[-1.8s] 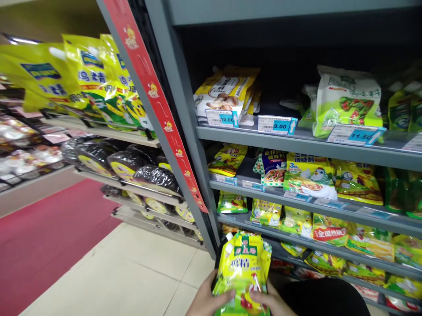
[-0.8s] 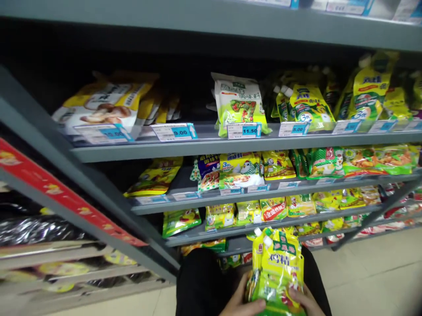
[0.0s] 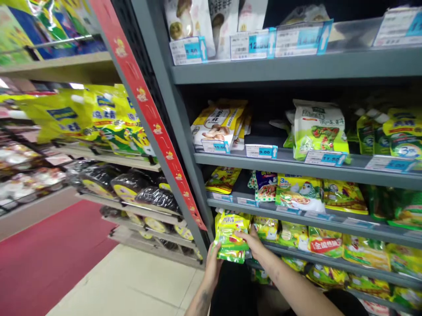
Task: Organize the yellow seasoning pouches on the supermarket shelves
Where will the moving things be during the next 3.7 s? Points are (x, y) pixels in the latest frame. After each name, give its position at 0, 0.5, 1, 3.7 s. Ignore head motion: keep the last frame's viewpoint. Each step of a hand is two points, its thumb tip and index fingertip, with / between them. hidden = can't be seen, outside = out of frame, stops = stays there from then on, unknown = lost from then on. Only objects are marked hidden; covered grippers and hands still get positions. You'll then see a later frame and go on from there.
stack of yellow-green seasoning pouches: (232, 236) (235, 219) (237, 220) (242, 221)
stack of blue seasoning pouches: (266, 187) (266, 187) (266, 187) (282, 258)
left hand: (221, 242)/(220, 239) (231, 213)/(224, 212) (234, 218)/(223, 217) unknown

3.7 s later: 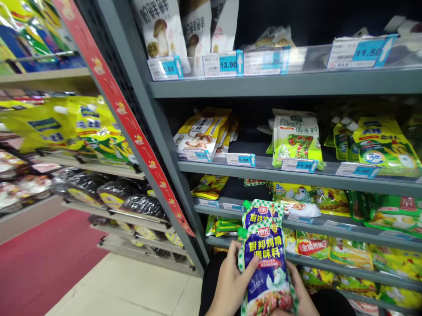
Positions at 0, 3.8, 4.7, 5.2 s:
stack of blue seasoning pouches: (265, 263) (316, 290) outside outside
right hand: (280, 310)/(278, 261) outside/(315, 309) outside outside

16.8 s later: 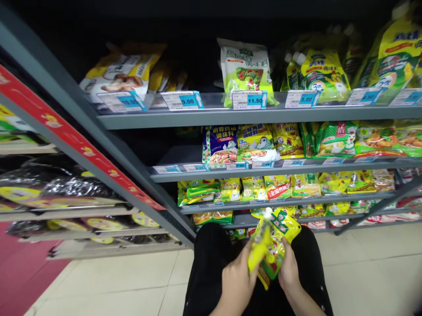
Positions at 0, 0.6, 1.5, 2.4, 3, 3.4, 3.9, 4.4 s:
yellow pouch with red lettering: (281, 241) (263, 281) (320, 241) (307, 233) (300, 235) (300, 237) (272, 203) (208, 191)
pair of yellow-green spouted pouches: (262, 243) (271, 246) (315, 254) (310, 251) (309, 259) (313, 261) (314, 254) (300, 243)
left hand: (251, 258)/(250, 241) (258, 243)/(258, 231) (306, 266)/(301, 236) (303, 259)/(297, 233) (298, 266)/(294, 236) (290, 265)/(291, 237) (266, 219)/(267, 216) (206, 207)/(205, 198)
right hand: (283, 241)/(278, 236) (279, 242)/(269, 240) (325, 257)/(323, 239) (316, 251)/(324, 239) (307, 271)/(309, 252) (308, 274)/(307, 259) (315, 253)/(313, 252) (305, 245)/(300, 244)

